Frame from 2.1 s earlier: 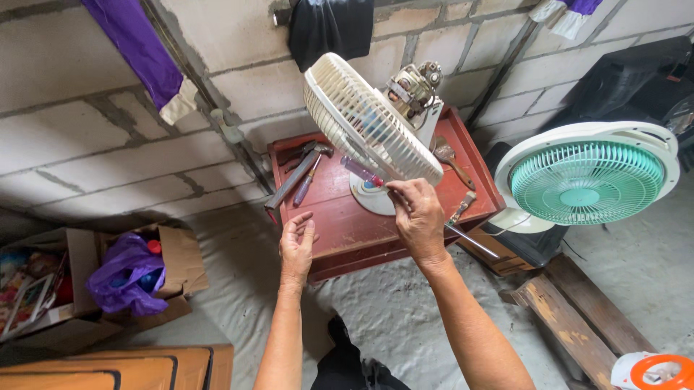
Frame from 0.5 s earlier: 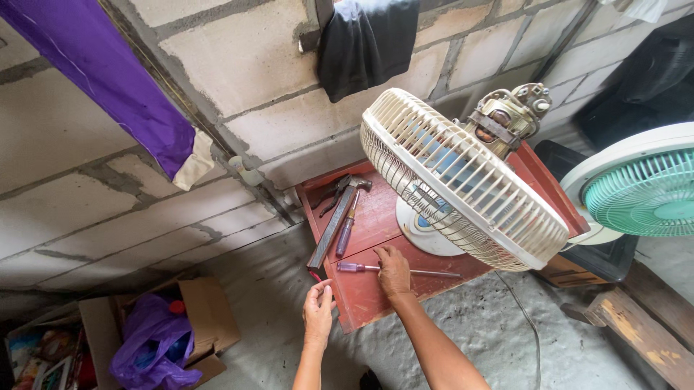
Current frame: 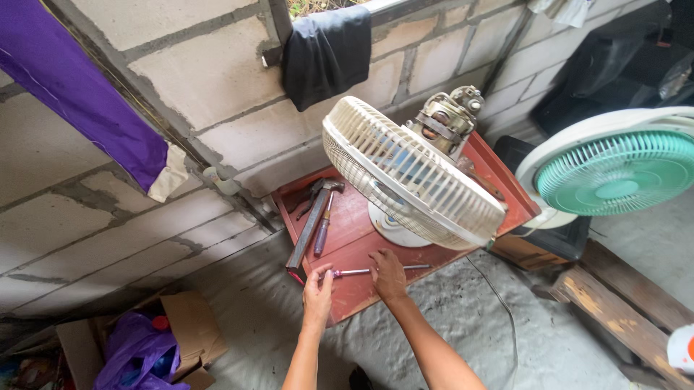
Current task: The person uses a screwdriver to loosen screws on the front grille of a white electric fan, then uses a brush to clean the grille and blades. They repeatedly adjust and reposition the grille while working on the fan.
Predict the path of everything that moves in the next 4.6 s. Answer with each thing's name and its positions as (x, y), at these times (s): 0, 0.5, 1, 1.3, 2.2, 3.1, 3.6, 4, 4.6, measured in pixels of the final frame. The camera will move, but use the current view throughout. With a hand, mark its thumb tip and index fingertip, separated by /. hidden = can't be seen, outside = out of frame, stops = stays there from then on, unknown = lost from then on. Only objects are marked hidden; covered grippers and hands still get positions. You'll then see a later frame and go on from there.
long purple-handled screwdriver: (364, 271) (396, 274) stops
wide wooden-handled paintbrush: (473, 173) (473, 173) (473, 173) (473, 173) (461, 175) (527, 201) (573, 247) (567, 267) (525, 277)
left hand: (329, 272)/(331, 265) (382, 265)/(385, 260) (453, 252)/(452, 256) (479, 236)/(474, 232) (453, 211)/(450, 205) (470, 226)/(453, 216) (454, 256)/(448, 251) (401, 272)/(393, 259) (395, 238)/(379, 214)
right hand: (372, 268)/(371, 253) (434, 269)/(438, 255) (517, 249)/(521, 237) (534, 232)/(538, 219) (472, 204)/(474, 194) (549, 201)/(544, 194) (571, 243)/(567, 234) (565, 283)/(577, 275) (530, 295)/(542, 287)

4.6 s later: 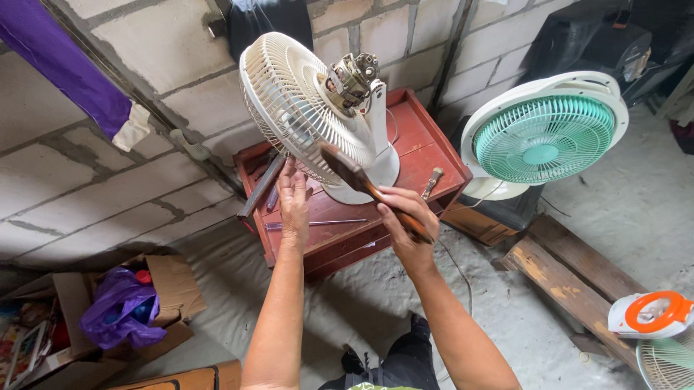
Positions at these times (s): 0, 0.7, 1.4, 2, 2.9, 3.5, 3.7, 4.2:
wide wooden-handled paintbrush: (370, 187) (391, 186) (396, 181) (410, 170) (370, 128) (369, 112) (367, 130) (342, 159)
white table fan with blue blades: (319, 113) (317, 116) (317, 114) (313, 107) (309, 103) (306, 108) (308, 110) (322, 116)
left hand: (298, 174)/(291, 157) (293, 174)/(297, 160) (290, 174)/(297, 161) (303, 170)/(282, 158) (291, 164)/(275, 159) (296, 162)/(273, 158) (293, 164)/(280, 155) (280, 169)/(291, 157)
right hand: (381, 207)/(386, 198) (412, 198)/(415, 195) (415, 192)/(418, 190) (425, 169)/(427, 169) (395, 122)/(397, 120) (383, 127)/(386, 119) (376, 138)/(377, 132) (355, 176)/(357, 167)

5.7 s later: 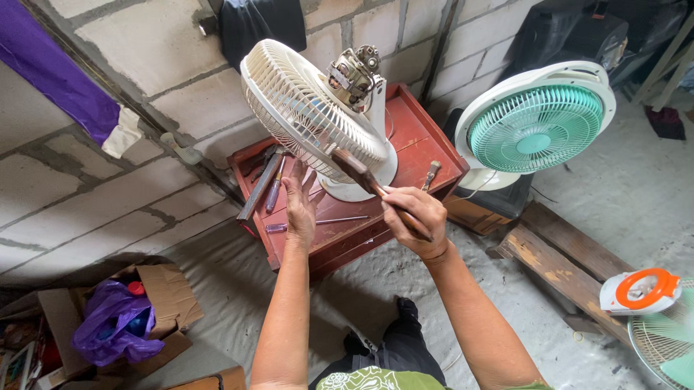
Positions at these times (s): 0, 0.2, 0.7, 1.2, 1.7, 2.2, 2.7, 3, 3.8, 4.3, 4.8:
wide wooden-handled paintbrush: (373, 186) (398, 198) (399, 161) (393, 126) (397, 170) (332, 208) (302, 210) (301, 211) (290, 208) stops
white table fan with blue blades: (319, 115) (320, 115) (320, 106) (319, 104) (316, 102) (319, 109) (319, 109) (319, 109) (319, 109) (310, 137) (308, 137)
left hand: (282, 179)/(299, 159) (285, 180)/(296, 158) (304, 172)/(288, 157) (308, 165)/(284, 158) (294, 173)/(278, 163) (249, 227)/(242, 218) (223, 260)/(231, 249) (226, 256)/(237, 245) (275, 181)/(279, 172) (291, 180)/(292, 182) (291, 179)/(288, 182)
right hand: (386, 204)/(387, 196) (407, 199)/(407, 193) (404, 170)/(405, 164) (402, 136)/(404, 135) (394, 168)/(399, 169) (356, 207)/(349, 205) (319, 216)/(334, 214) (319, 226)/(340, 203) (394, 122)/(403, 113) (363, 111)/(369, 96) (359, 105)/(358, 101)

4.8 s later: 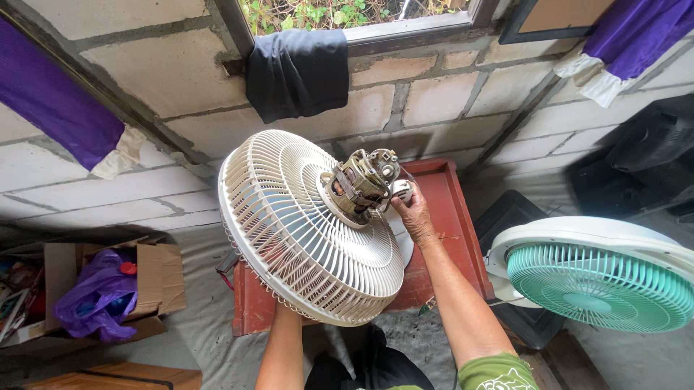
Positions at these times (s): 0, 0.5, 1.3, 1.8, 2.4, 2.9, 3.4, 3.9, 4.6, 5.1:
white table fan with blue blades: (318, 224) (315, 206) (376, 195) (412, 173) (430, 165) (429, 179) (431, 180) (428, 181) (434, 182) (437, 179)
left hand: (294, 245)/(295, 238) (295, 233)/(291, 221) (330, 211)/(333, 156) (374, 192)/(369, 155) (411, 184)/(393, 154) (426, 198)/(411, 162) (422, 196)/(401, 161) (397, 216)/(381, 185) (427, 217)/(426, 190) (430, 222)/(431, 181)
right hand: (391, 198)/(396, 184) (393, 195)/(394, 187) (429, 222)/(410, 209) (438, 211)/(427, 199) (441, 203)/(436, 194) (445, 231)/(432, 222) (462, 229)/(448, 218) (455, 225)/(463, 221) (458, 215)/(471, 217) (459, 220)/(466, 217)

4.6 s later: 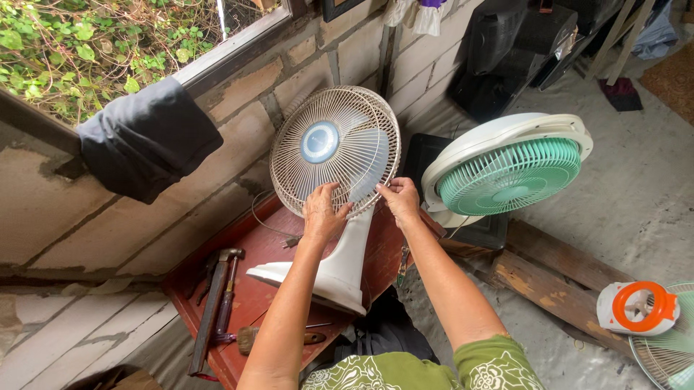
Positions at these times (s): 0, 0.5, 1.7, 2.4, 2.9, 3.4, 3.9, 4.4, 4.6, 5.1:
left hand: (350, 205)/(336, 182) (356, 208)/(335, 171) (362, 209)/(346, 167) (361, 209)/(357, 171) (359, 212)/(358, 175) (345, 210)/(364, 203) (356, 221)/(361, 203) (350, 212)/(361, 204) (350, 208)/(363, 194) (353, 212)/(362, 186)
right hand: (378, 186)/(389, 181) (381, 191)/(385, 184) (378, 194)/(385, 186) (378, 192)/(384, 186) (378, 193)/(384, 187) (377, 192)/(382, 186) (375, 192)/(382, 185) (375, 192)/(382, 186) (375, 191)/(382, 185) (385, 165)/(388, 161)

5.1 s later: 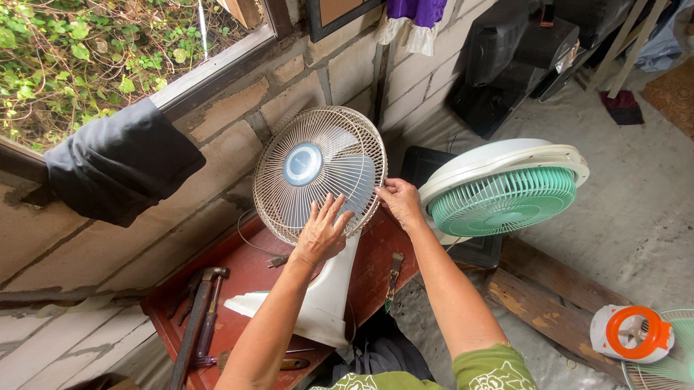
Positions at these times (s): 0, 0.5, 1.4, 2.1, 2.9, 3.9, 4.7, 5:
white table fan with blue blades: (320, 194) (317, 194) (315, 192) (311, 191) (308, 191) (306, 193) (308, 207) (309, 207)
left hand: (341, 236)/(351, 211) (334, 237)/(347, 209) (346, 223)/(344, 192) (344, 214)/(346, 188) (337, 213)/(337, 188) (335, 208)/(326, 198) (337, 219)/(270, 212) (324, 226)/(262, 217)
right hand: (376, 189)/(380, 184) (376, 191)/(380, 180) (362, 181)/(371, 189) (373, 178)/(383, 168) (368, 174)/(375, 160) (353, 204)/(343, 175) (350, 210)/(331, 188) (351, 210)/(329, 189)

